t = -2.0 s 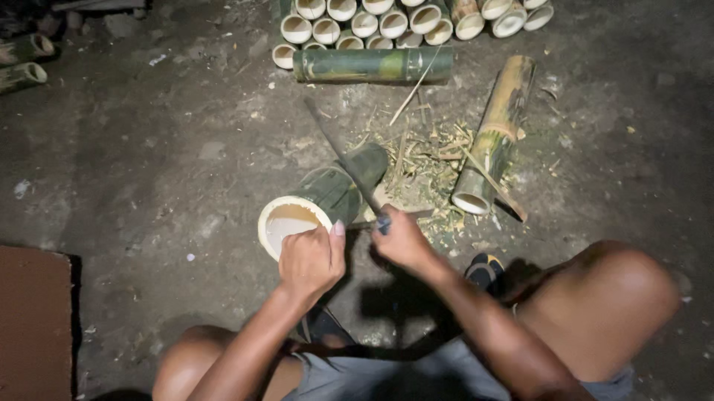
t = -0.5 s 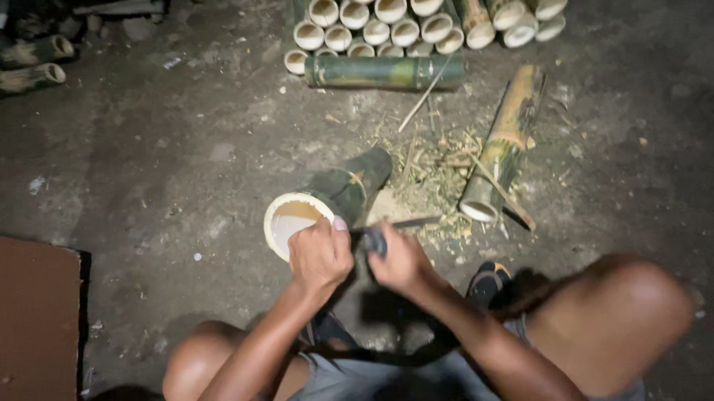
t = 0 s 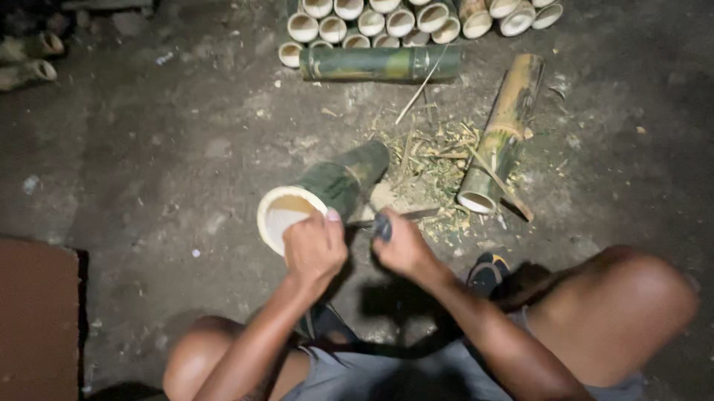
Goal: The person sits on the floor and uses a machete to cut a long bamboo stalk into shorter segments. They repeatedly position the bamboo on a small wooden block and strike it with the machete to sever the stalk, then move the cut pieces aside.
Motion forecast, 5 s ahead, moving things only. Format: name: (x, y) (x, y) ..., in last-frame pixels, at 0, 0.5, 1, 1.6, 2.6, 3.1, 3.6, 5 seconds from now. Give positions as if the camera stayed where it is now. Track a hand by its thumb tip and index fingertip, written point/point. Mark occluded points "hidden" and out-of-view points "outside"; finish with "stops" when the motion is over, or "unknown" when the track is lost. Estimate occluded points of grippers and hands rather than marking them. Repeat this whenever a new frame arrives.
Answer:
machete with dark handle: (368, 206) (351, 177) (356, 208) (356, 238) (372, 194) (381, 197) (374, 229) (366, 188)
green bamboo segment with shaved node: (329, 192) (330, 194) (324, 197) (327, 203) (325, 202) (331, 186) (345, 200) (336, 198)
left hand: (335, 215)/(327, 231) (333, 211)/(320, 229) (323, 205)/(312, 224) (336, 208)/(326, 231) (315, 197)/(322, 224) (323, 193)/(309, 206) (347, 217)/(335, 229) (316, 191)/(322, 220)
right hand: (376, 241)/(377, 223) (380, 237)/(381, 221) (378, 240)/(378, 224) (365, 254)/(370, 237) (385, 248)/(388, 233) (393, 241)/(403, 220) (386, 250)/(387, 227) (387, 237)/(387, 215)

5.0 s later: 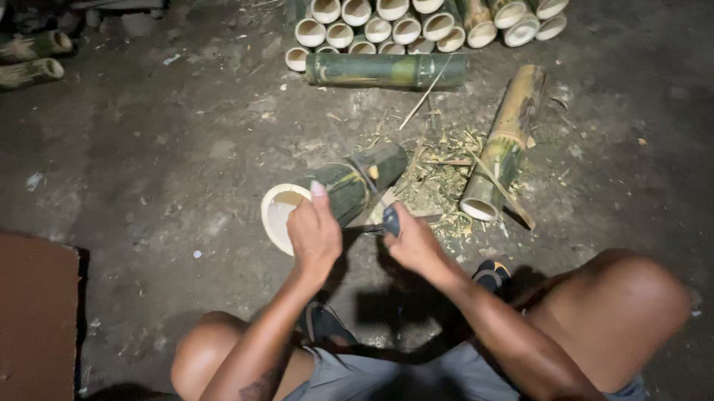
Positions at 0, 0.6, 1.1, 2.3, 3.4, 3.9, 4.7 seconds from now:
machete with dark handle: (368, 184) (368, 233) (338, 211) (377, 215) (376, 172) (347, 207) (357, 212)
left hand: (320, 186)/(324, 215) (328, 184)/(335, 212) (321, 188)/(329, 212) (340, 208)/(328, 221) (351, 211)/(333, 215) (339, 198)/(325, 213) (333, 196)/(328, 211)
right hand: (389, 233)/(389, 211) (388, 252)/(385, 226) (383, 260)/(388, 232) (389, 259)/(399, 243) (392, 224)/(399, 212) (378, 242)/(382, 228) (376, 245)/(383, 235)

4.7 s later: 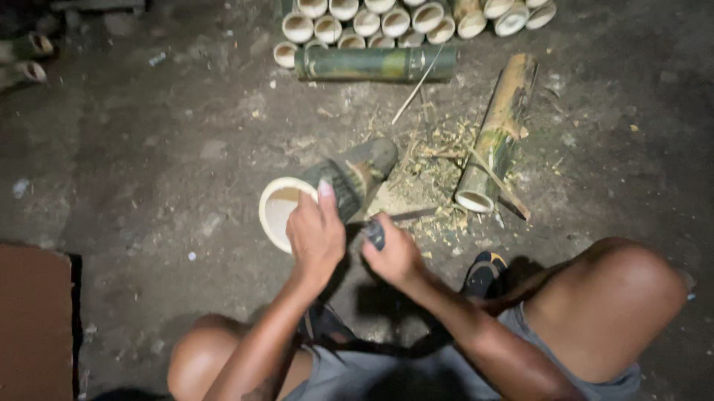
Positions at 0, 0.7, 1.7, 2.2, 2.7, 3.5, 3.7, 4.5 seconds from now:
machete with dark handle: (351, 206) (386, 192) (351, 210) (367, 211) (382, 196) (345, 176) (351, 211) (315, 190)
left hand: (326, 190)/(322, 206) (343, 204)/(328, 229) (354, 220)/(331, 232) (354, 207)/(332, 225) (334, 198)/(325, 218) (315, 201)/(314, 229) (314, 198)/(314, 226) (291, 180)/(306, 213)
right hand: (371, 238)/(378, 228) (395, 237)/(403, 227) (374, 245)/(379, 227) (369, 235)/(377, 220) (387, 223)/(394, 217) (359, 235)/(368, 227) (361, 237)/(369, 229) (362, 235)/(369, 220)

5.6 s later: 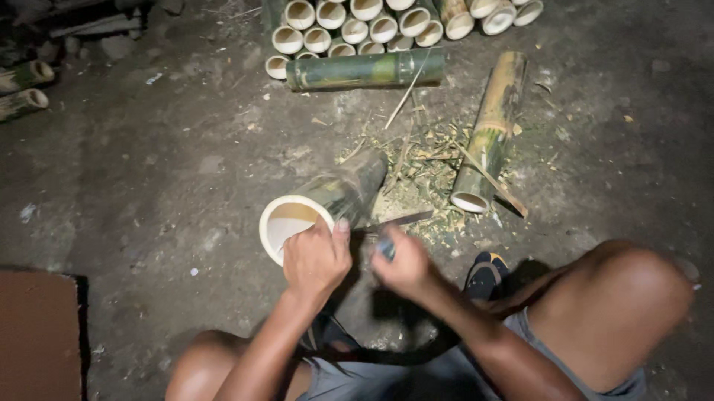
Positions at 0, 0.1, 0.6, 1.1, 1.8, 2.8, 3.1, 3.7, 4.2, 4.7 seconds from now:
machete with dark handle: (366, 231) (325, 208) (358, 199) (357, 185) (352, 184) (346, 227) (354, 207) (383, 211) (352, 185) (359, 206)
green bamboo segment with shaved node: (332, 200) (334, 202) (329, 206) (329, 208) (323, 207) (314, 207) (318, 209) (318, 201) (338, 203) (332, 205)
left hand: (345, 221)/(330, 235) (345, 227)/(327, 238) (346, 237)/(324, 237) (338, 229)/(324, 234) (334, 222)/(316, 238) (299, 213)/(306, 238) (304, 210)/(310, 235) (309, 199)/(299, 228) (347, 234)/(332, 243) (347, 235)/(335, 236)
right hand: (378, 260)/(385, 249) (371, 257)/(378, 246) (370, 243)/(377, 236) (379, 233)/(383, 220) (371, 242)/(376, 237) (358, 256)/(364, 246) (367, 239)/(374, 223) (401, 240)/(411, 229) (374, 240)/(381, 238) (371, 240)/(378, 231)

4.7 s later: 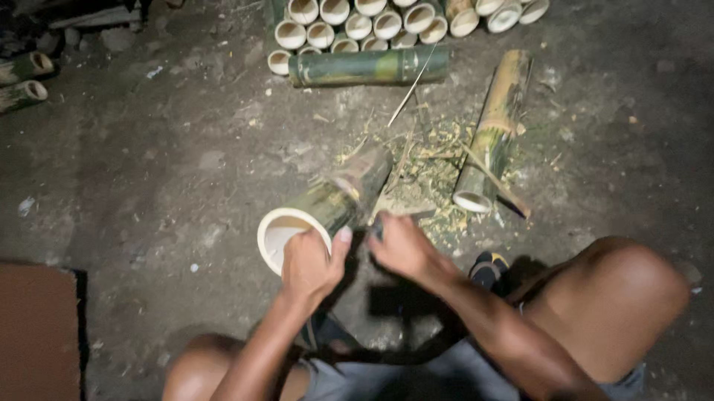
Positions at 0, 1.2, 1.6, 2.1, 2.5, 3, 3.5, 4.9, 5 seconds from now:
machete with dark handle: (359, 204) (341, 193) (390, 199) (464, 193) (473, 177) (462, 160) (431, 142) (436, 110) (434, 119)
green bamboo segment with shaved node: (332, 203) (322, 206) (321, 205) (382, 146) (431, 126) (443, 127) (457, 120) stops
left hand: (347, 233)/(334, 234) (330, 218)/(322, 234) (298, 211)/(306, 218) (368, 170)/(372, 174) (431, 157)/(429, 159) (450, 208)/(452, 206) (390, 180)/(396, 179) (364, 136)/(363, 131) (361, 129)/(362, 123)
right hand: (371, 238)/(377, 229) (365, 232)/(371, 220) (398, 232)/(405, 234) (445, 212)/(444, 218) (456, 201)/(457, 211) (448, 197)/(453, 205) (425, 167)/(426, 169) (432, 127)/(431, 132) (429, 141)/(429, 145)

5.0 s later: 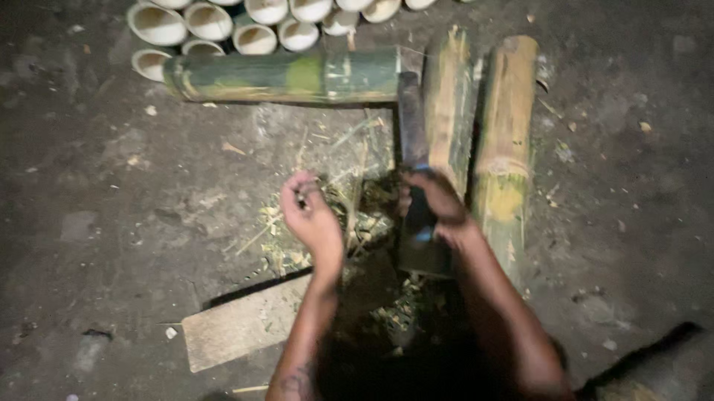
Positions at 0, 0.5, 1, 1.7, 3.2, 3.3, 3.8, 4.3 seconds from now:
machete with dark handle: (415, 150) (392, 234) (393, 223) (366, 254) (362, 278) (359, 270) (362, 255) (379, 275)
green bamboo segment with yellow patch: (284, 77) (245, 140) (245, 152) (238, 266) (116, 214) (111, 231) (48, 236) (113, 300)
left hand: (309, 185)/(310, 176) (246, 169)/(232, 164) (313, 185)/(268, 204) (195, 309)/(231, 288) (137, 208)/(103, 241) (121, 223)/(73, 256) (51, 305)/outside (148, 356)/(119, 307)
right hand: (409, 182)/(409, 187) (427, 307)/(425, 283) (408, 288)/(413, 267) (369, 290)/(372, 283) (363, 310)/(370, 303) (361, 302)/(369, 295) (366, 299)/(374, 290) (386, 316)/(395, 300)

